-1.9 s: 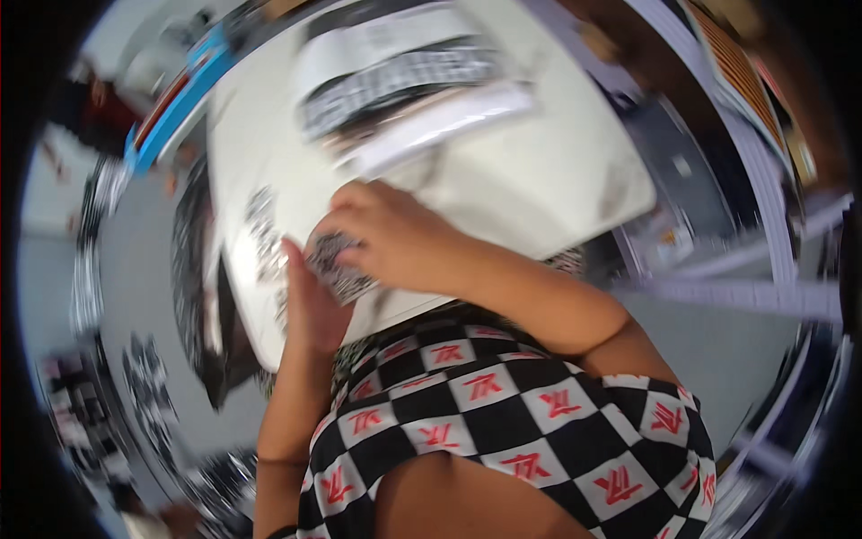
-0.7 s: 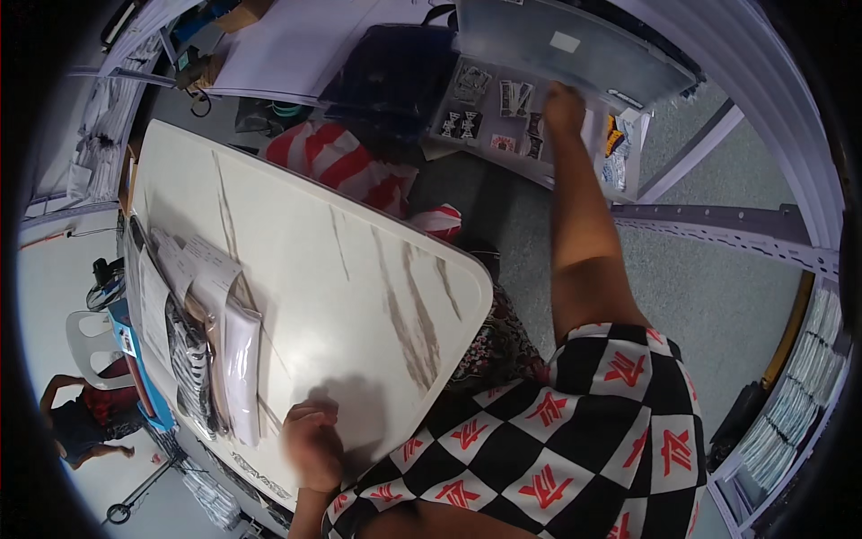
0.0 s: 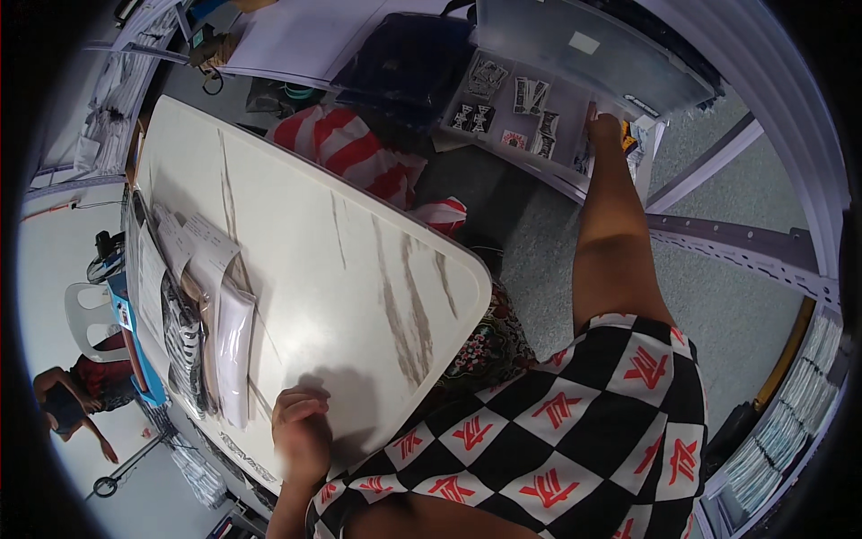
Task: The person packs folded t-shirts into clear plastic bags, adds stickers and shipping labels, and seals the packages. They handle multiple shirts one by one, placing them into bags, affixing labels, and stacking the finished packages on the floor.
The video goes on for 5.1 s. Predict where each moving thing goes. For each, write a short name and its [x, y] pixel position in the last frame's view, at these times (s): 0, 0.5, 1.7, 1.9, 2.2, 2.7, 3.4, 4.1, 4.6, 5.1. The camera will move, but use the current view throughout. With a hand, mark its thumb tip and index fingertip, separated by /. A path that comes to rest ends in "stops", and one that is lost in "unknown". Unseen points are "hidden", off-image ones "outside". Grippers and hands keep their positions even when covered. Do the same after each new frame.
stack of red holographic stickers: [591, 119] [633, 110] [272, 500] [265, 491] [246, 482] [257, 451] [607, 112] [590, 122] stops
stack of blue-and-white stickers: hidden hidden hidden hidden hidden hidden hidden [619, 167] [625, 161] [641, 138]
red holographic sticker: hidden hidden hidden hidden [246, 449] [217, 421] stops
left hand: [301, 431]/[316, 405] [341, 420]/[326, 391] [276, 499]/[273, 488] [259, 492]/[257, 482] [239, 480]/[239, 471] [261, 471]/[235, 430] [339, 436]/[334, 413] [335, 441]/[333, 418] [343, 447]/[341, 423] [354, 447]/[340, 426]
right hand: [591, 103]/[598, 120] [626, 125]/[627, 109] [275, 495]/[256, 481] [253, 461]/[232, 447] [236, 462]/[222, 441] [262, 465]/[240, 450] [608, 95]/[607, 95] [623, 153]/[627, 154] [620, 157]/[625, 146] [656, 126]/[652, 109]

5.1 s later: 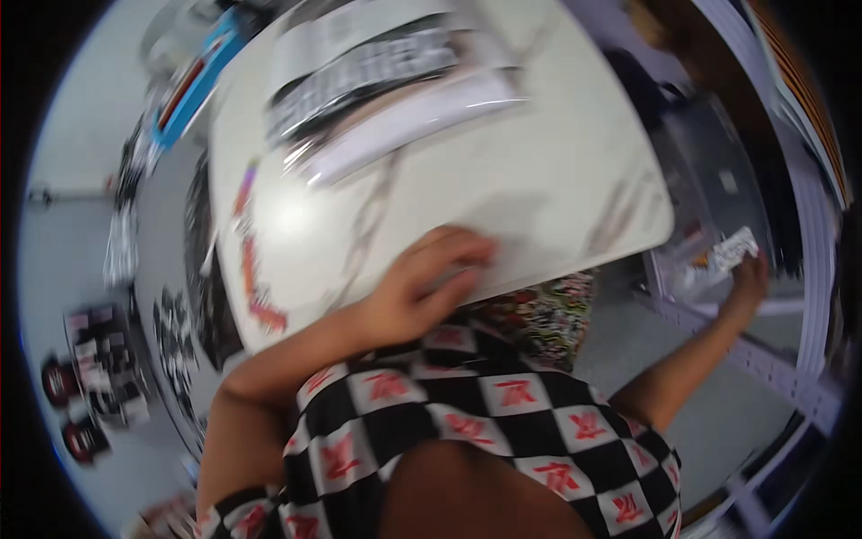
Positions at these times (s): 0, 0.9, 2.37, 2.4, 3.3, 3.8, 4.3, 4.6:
black t-shirt in clear bag: [361, 65] [361, 65] [361, 65] [361, 65] [361, 65] [361, 65] [386, 42] [383, 50]
white shipping label: [353, 27] [353, 27] [353, 27] [353, 27] [353, 27] [351, 29] [565, 140] [563, 166]
stack of blue-and-white stickers: [734, 249] [242, 323] [725, 244] [726, 256] hidden hidden hidden hidden
left hand: [469, 278]/[489, 245] [236, 315]/[238, 293] [443, 322]/[501, 306] [459, 340]/[518, 328] outside/[649, 530] [258, 241]/[249, 213] [305, 28]/[287, 33] [307, 29]/[296, 44]
right hand: [739, 255]/[742, 246] [271, 286]/[250, 262] [731, 248]/[743, 244] [727, 256]/[740, 251] [595, 63]/[587, 44] [347, 50]/[331, 27] [619, 182]/[606, 145] [619, 182]/[598, 150]

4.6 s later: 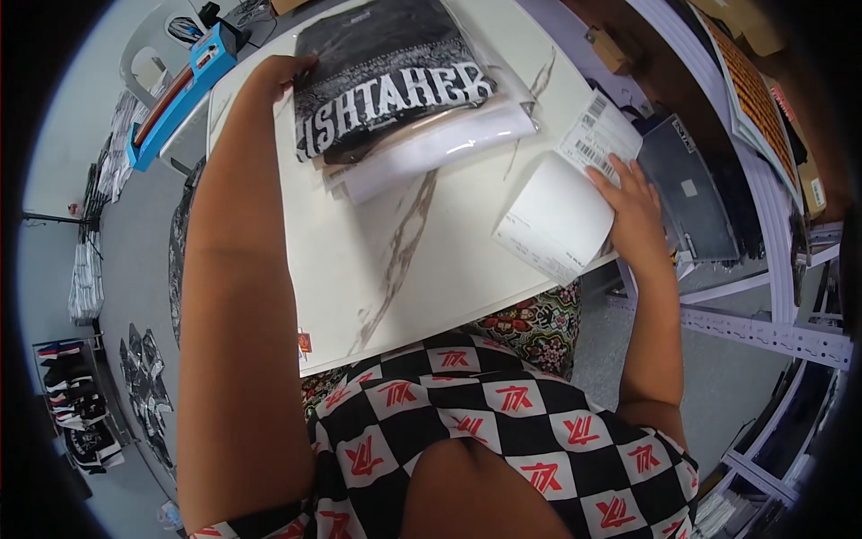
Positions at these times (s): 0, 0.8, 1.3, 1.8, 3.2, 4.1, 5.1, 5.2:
black t-shirt in clear bag: [388, 78] [238, 241] [339, 523] [343, 481] [352, 463] [399, 433] [357, 401] [383, 424]
red holographic sticker: [304, 342] [304, 342] [304, 342] [277, 330] [320, 337] hidden hidden hidden
blue-and-white sticker: [291, 330] [291, 330] [291, 330] [288, 327] [337, 350] hidden hidden hidden
black-and-white sticker: hidden hidden hidden [286, 337] [343, 356] hidden hidden hidden
right hand: [614, 199]/[596, 174] outside [373, 530]/[332, 529] [320, 369]/[286, 337] [360, 342]/[316, 350] [382, 404]/[363, 397] [375, 427]/[372, 410] [414, 461]/[409, 449]

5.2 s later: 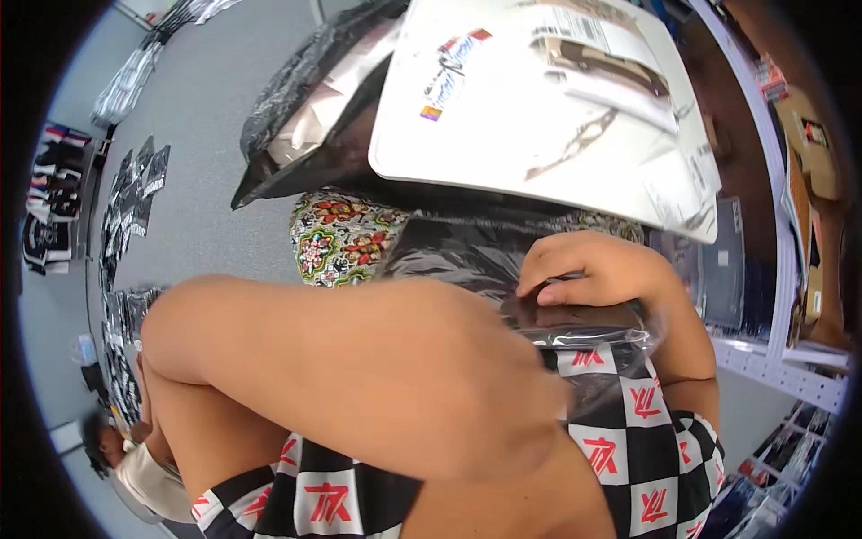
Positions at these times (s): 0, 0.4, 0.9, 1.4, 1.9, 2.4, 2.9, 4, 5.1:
black t-shirt in clear bag: [492, 269] [500, 291] [510, 283] [485, 278] [501, 277] [511, 97] [550, 159] [550, 135] [673, 199]
white shipping label: [680, 182] [680, 182] [680, 182] [680, 182] [680, 182] [685, 212] [715, 122] [570, 190] [686, 224]
blue-and-white sticker: hidden hidden hidden hidden hidden [554, 239] [589, 241] hidden hidden
black-and-white sticker: hidden hidden hidden hidden hidden [493, 233] [543, 251] hidden hidden
left hand: [468, 428]/[513, 396] [339, 361]/[392, 307] [408, 265]/[405, 260] [412, 297]/[407, 290] [456, 232]/[457, 191] [458, 132]/[463, 110] [545, 122]/[550, 136] [558, 148]/[553, 136] [691, 200]/[687, 187]
right hand: [554, 295]/[539, 289] [663, 403]/[633, 343] [637, 302]/[637, 277] [592, 331]/[576, 310] [666, 280]/[662, 236] [706, 214]/[722, 212] [684, 194]/[704, 179] [602, 152]/[618, 120] [726, 246]/[741, 233]

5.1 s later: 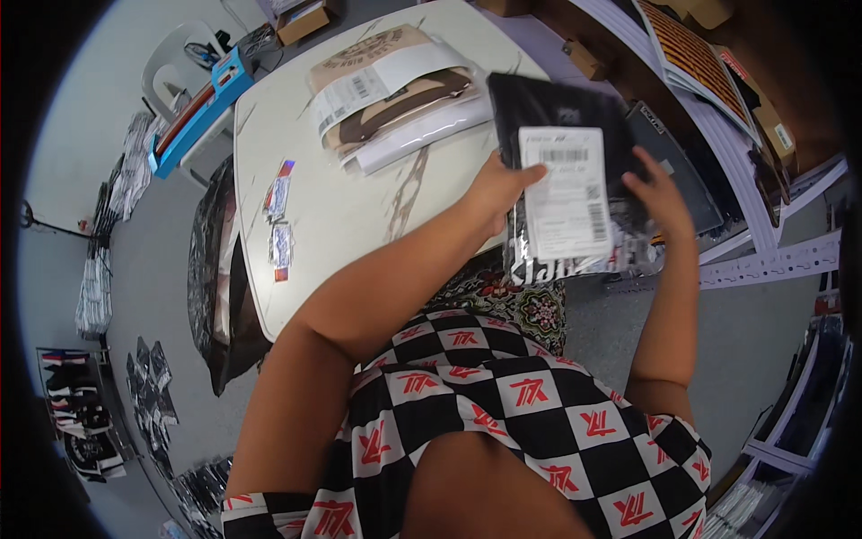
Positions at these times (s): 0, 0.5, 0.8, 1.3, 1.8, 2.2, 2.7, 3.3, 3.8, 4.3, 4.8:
black t-shirt in clear bag: [566, 155] [531, 161] [534, 155] [555, 219] [606, 379] [647, 343] [631, 329] [625, 322] stops
white shipping label: [566, 191] [548, 202] [567, 222] [622, 309] [647, 393] [655, 358] [621, 362] [595, 295] [599, 324] [636, 313] [636, 313]
left hand: [545, 171]/[540, 156] [536, 173]/[529, 166] [553, 196]/[541, 176] [562, 265]/[562, 229] [514, 276]/[517, 266] [486, 274]/[492, 266] [496, 265]/[498, 257] [575, 254]/[570, 243] [544, 247]/[550, 234] [517, 252]/[522, 241] [424, 209]/[434, 195]
right hand: [628, 174]/[640, 145] [571, 189]/[588, 162] [588, 212]/[588, 199] [640, 282]/[634, 259] [644, 382]/[643, 379] [655, 355]/[657, 353] [622, 352]/[624, 347] [597, 279]/[596, 249] [581, 343]/[585, 339] [596, 354]/[597, 357] [579, 272]/[577, 269]

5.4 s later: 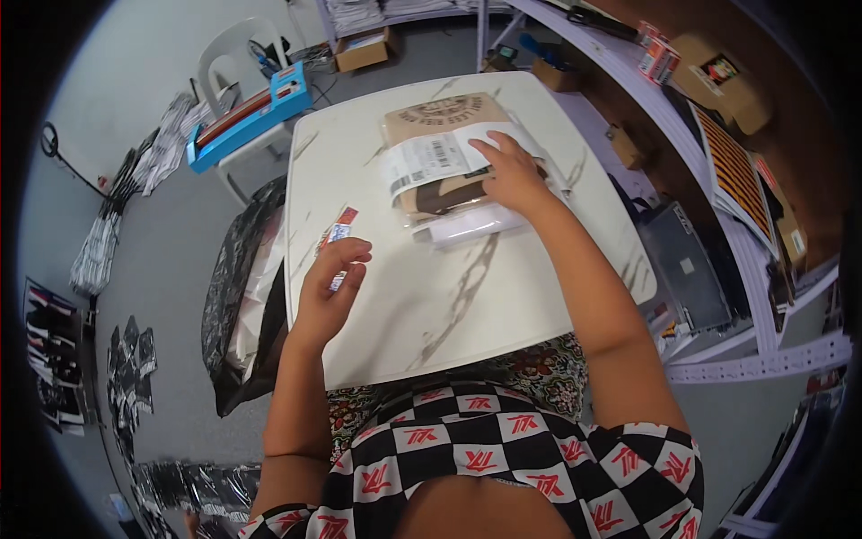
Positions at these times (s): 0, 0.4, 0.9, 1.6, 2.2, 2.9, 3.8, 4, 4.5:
beige t-shirt in clear bag: [447, 151] [447, 151] [463, 143] [261, 499] [348, 505] [365, 504] [437, 440] [425, 434] [460, 417]
white shipping label: [444, 155] [517, 144] [570, 264] [578, 257] stops
red holographic sticker: hidden hidden hidden hidden [333, 312] [443, 338] hidden hidden hidden
blue-and-white sticker: [330, 292] [330, 292] [330, 292] [330, 292] [331, 289] [441, 315] hidden hidden hidden
black-and-white sticker: hidden hidden hidden hidden hidden [447, 324] [470, 324] stops
left hand: [363, 267]/[367, 250] [408, 236]/[414, 211] [427, 169]/[429, 159] [152, 538]/[107, 455] outside outside/[332, 532] [412, 484]/[431, 463] [400, 463]/[414, 453] [395, 459]/[410, 459]
right hand: [496, 173]/[482, 149] [580, 183]/[565, 155] [621, 271]/[612, 236] [376, 413]/[311, 435] [336, 334]/[322, 304] [442, 370]/[424, 326] [448, 414]/[435, 406] [449, 412]/[433, 403] [619, 292]/[617, 276]

